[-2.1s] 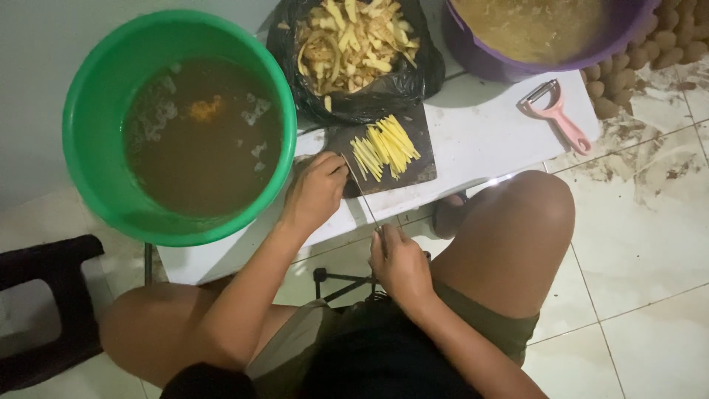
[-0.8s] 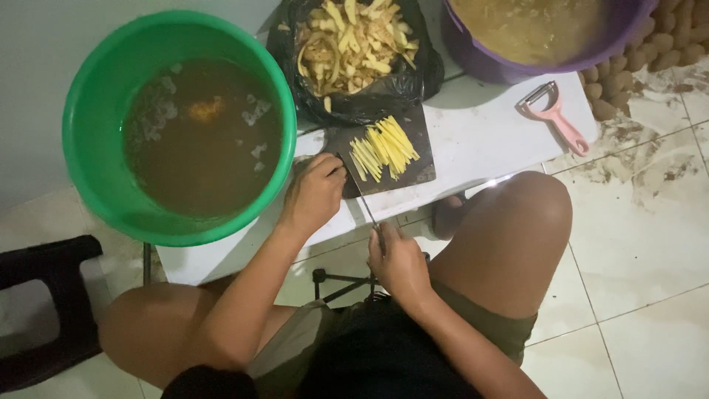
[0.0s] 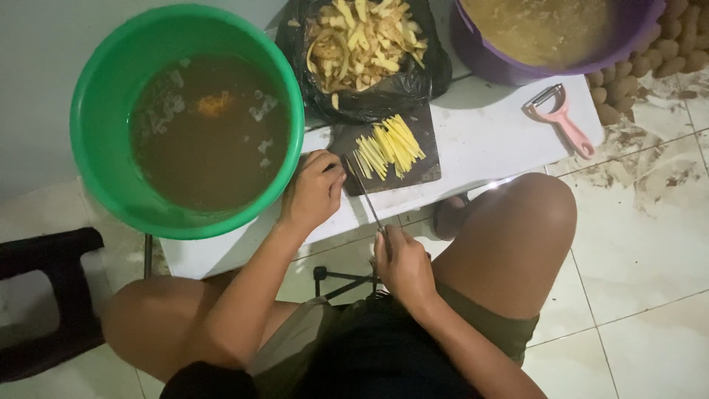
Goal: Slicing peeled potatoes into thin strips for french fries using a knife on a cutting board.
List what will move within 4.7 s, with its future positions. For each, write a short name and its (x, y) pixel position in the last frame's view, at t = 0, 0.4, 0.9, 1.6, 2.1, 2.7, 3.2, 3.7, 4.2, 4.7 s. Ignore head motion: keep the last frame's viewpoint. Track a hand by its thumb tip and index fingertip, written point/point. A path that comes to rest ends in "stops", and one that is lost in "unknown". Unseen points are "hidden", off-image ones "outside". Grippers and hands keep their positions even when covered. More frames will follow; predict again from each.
kitchen knife: (369, 204) (368, 203) (373, 207) (382, 206) (427, 195) (468, 179) (461, 178) (458, 180) (455, 181) (452, 181)
bunch of thin potato strips: (389, 147) (389, 147) (389, 147) (389, 147) (389, 147) (402, 156) (393, 147) stops
left hand: (343, 174)/(343, 173) (343, 176)/(344, 173) (347, 169)/(348, 169) (331, 170)/(337, 163) (347, 165)/(358, 158) (390, 151)/(401, 144) (365, 154)/(379, 151) (378, 173)/(390, 158) (373, 170)/(377, 163) (370, 168)/(386, 155)
right hand: (380, 239)/(384, 240) (376, 237)/(381, 239) (391, 250)/(396, 246) (393, 239)/(396, 234) (431, 223)/(417, 225) (469, 212)/(446, 212) (462, 216)/(441, 214) (457, 216)/(439, 214) stops

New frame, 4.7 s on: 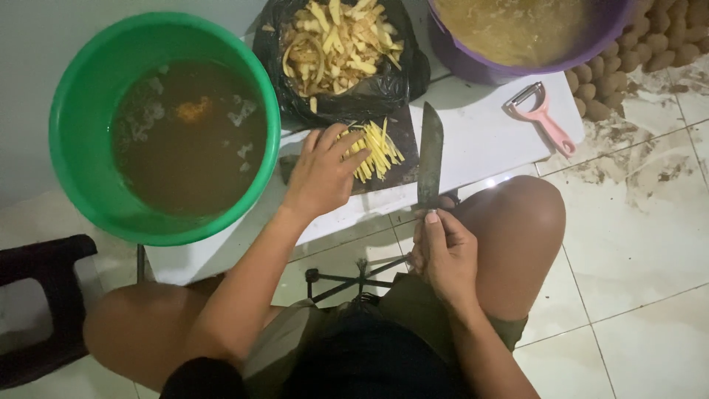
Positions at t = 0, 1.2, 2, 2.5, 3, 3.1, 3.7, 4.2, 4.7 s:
kitchen knife: (429, 182) (427, 184) (426, 182) (427, 183) (428, 186) (439, 184) (490, 154) (481, 87) (523, 45)
dark cutting board: (371, 150) (371, 150) (366, 152) (359, 166) (361, 169) (365, 166) (420, 85) (479, 14) (496, 14)
bunch of thin potato strips: (373, 150) (371, 151) (362, 151) (354, 168) (359, 172) (362, 170) (418, 82) (490, 3) outside
left hand: (349, 170)/(365, 156) (348, 152)/(353, 143) (317, 182)/(315, 142) (315, 216)/(304, 156) (321, 229)/(307, 187) (322, 229)/(307, 186) (362, 156)/(350, 95) (406, 66)/outside (438, 40)/outside
right hand: (430, 216)/(412, 215) (429, 220)/(412, 219) (429, 220)/(410, 220) (429, 219)/(410, 221) (430, 224)/(416, 217) (442, 230)/(428, 215) (514, 217)/(509, 182) (518, 141)/(513, 110) (560, 97)/(551, 73)

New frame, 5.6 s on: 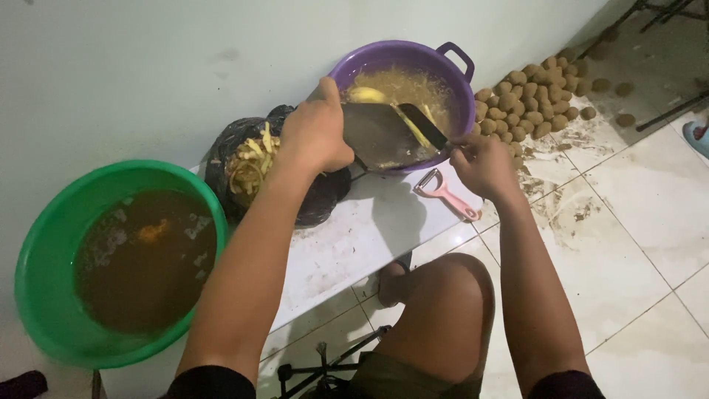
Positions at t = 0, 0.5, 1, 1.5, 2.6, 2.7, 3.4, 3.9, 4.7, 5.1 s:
kitchen knife: (431, 133) (442, 123) (441, 125) (410, 126) (364, 243) (363, 242) (366, 242) (373, 233) (354, 255) (338, 270)
dark cutting board: (382, 135) (343, 144) (315, 220) (331, 255) (336, 234) stops
peeled potato wedge: (367, 95) (367, 95) (367, 95) (367, 95) (367, 95) (369, 96) (379, 98) (330, 128) (321, 246) (324, 241)
left hand: (330, 149)/(323, 88) (283, 185)/(270, 129) (260, 281)/(239, 243) (288, 302)/(277, 278) (361, 134)/(357, 136) (372, 104)/(370, 113) (378, 106)/(369, 107) (335, 139)/(334, 122) (313, 253)/(313, 249) (322, 253)/(321, 249)
right hand: (453, 152)/(446, 142) (457, 148)/(457, 140) (459, 148)/(455, 136) (434, 163)/(431, 145) (399, 252)/(383, 239) (399, 252)/(385, 241) (398, 253)/(390, 240) (413, 248)/(399, 235) (363, 294)/(365, 270) (346, 306)/(346, 284)

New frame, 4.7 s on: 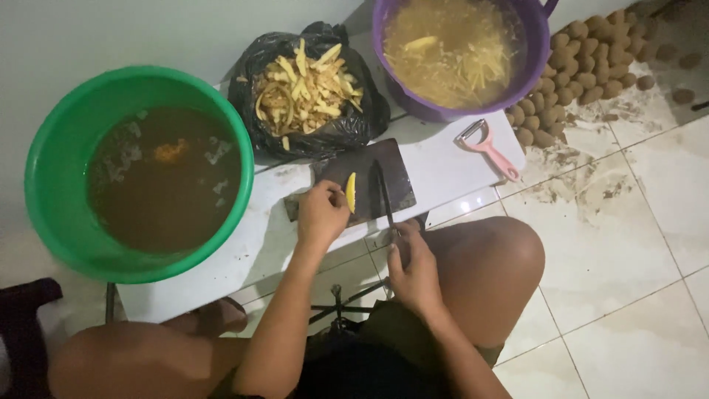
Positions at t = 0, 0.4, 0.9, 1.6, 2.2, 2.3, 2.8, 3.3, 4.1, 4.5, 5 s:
kitchen knife: (387, 205) (367, 218) (367, 217) (366, 218) (366, 218) (365, 218) (365, 218) (364, 218) (373, 219) (380, 216) (385, 217)
thin potato slice: hidden hidden hidden hidden hidden hidden hidden (362, 190) (370, 182) (377, 180) (386, 173)
right hand: (392, 246)/(395, 222) (371, 256)/(373, 234) (372, 253)/(373, 237) (371, 258)/(372, 239) (371, 256)/(371, 240) (371, 255)/(372, 240) (370, 256)/(369, 242) (368, 257)/(369, 243) (376, 257)/(379, 238) (380, 254)/(384, 236) (390, 250)/(386, 233)

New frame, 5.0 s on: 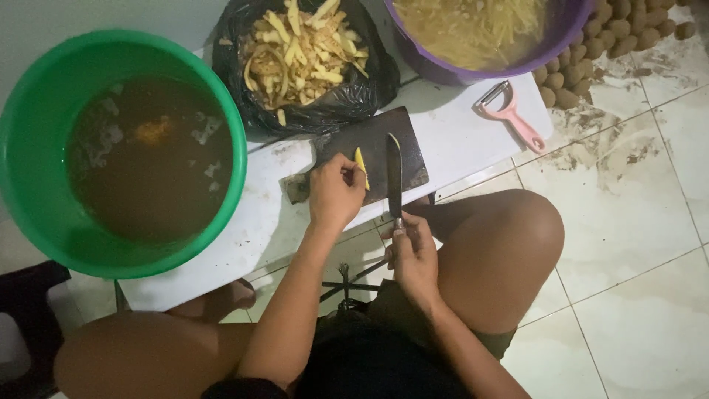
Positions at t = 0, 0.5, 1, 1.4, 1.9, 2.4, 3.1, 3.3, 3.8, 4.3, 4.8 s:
kitchen knife: (395, 196) (390, 199) (396, 193) (386, 197) (403, 192) (373, 201) (370, 201) (369, 200) (368, 196) (367, 192) (373, 201)
thin potato slice: (395, 146) (389, 147) (395, 147) (387, 148) (378, 158) stops
right hand: (400, 232)/(397, 213) (399, 231)/(395, 218) (403, 228)/(402, 209) (400, 226)/(391, 217) (411, 227)/(403, 217) (382, 250)/(382, 217) (372, 248)/(373, 225) (373, 248)/(375, 222) (372, 244)/(375, 217) (372, 232)/(373, 208) (378, 250)/(380, 227)

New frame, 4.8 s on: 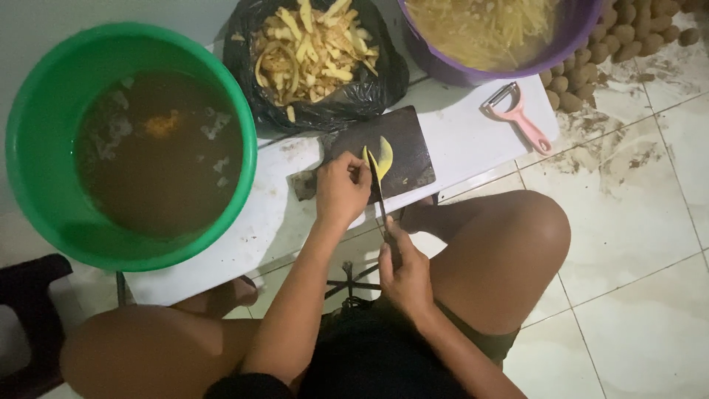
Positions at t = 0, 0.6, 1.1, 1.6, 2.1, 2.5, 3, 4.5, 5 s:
kitchen knife: (380, 199) (394, 201) (400, 216) (390, 199) (375, 199) (374, 201) (372, 199) (379, 196) (373, 200)
left hand: (362, 167)/(362, 167) (384, 171)/(383, 163) (421, 187)/(400, 163) (361, 168)/(355, 172) (361, 172)/(358, 170) (360, 170)/(360, 171) (360, 168)/(361, 167) (360, 170)/(361, 168) (353, 172)/(355, 168)
right hand: (384, 248)/(386, 226) (393, 236)/(396, 212) (396, 235)/(399, 216) (395, 239)/(397, 211) (381, 249)/(383, 225) (376, 250)/(379, 226) (373, 246)/(376, 219) (383, 242)/(385, 216) (378, 244)/(380, 218)

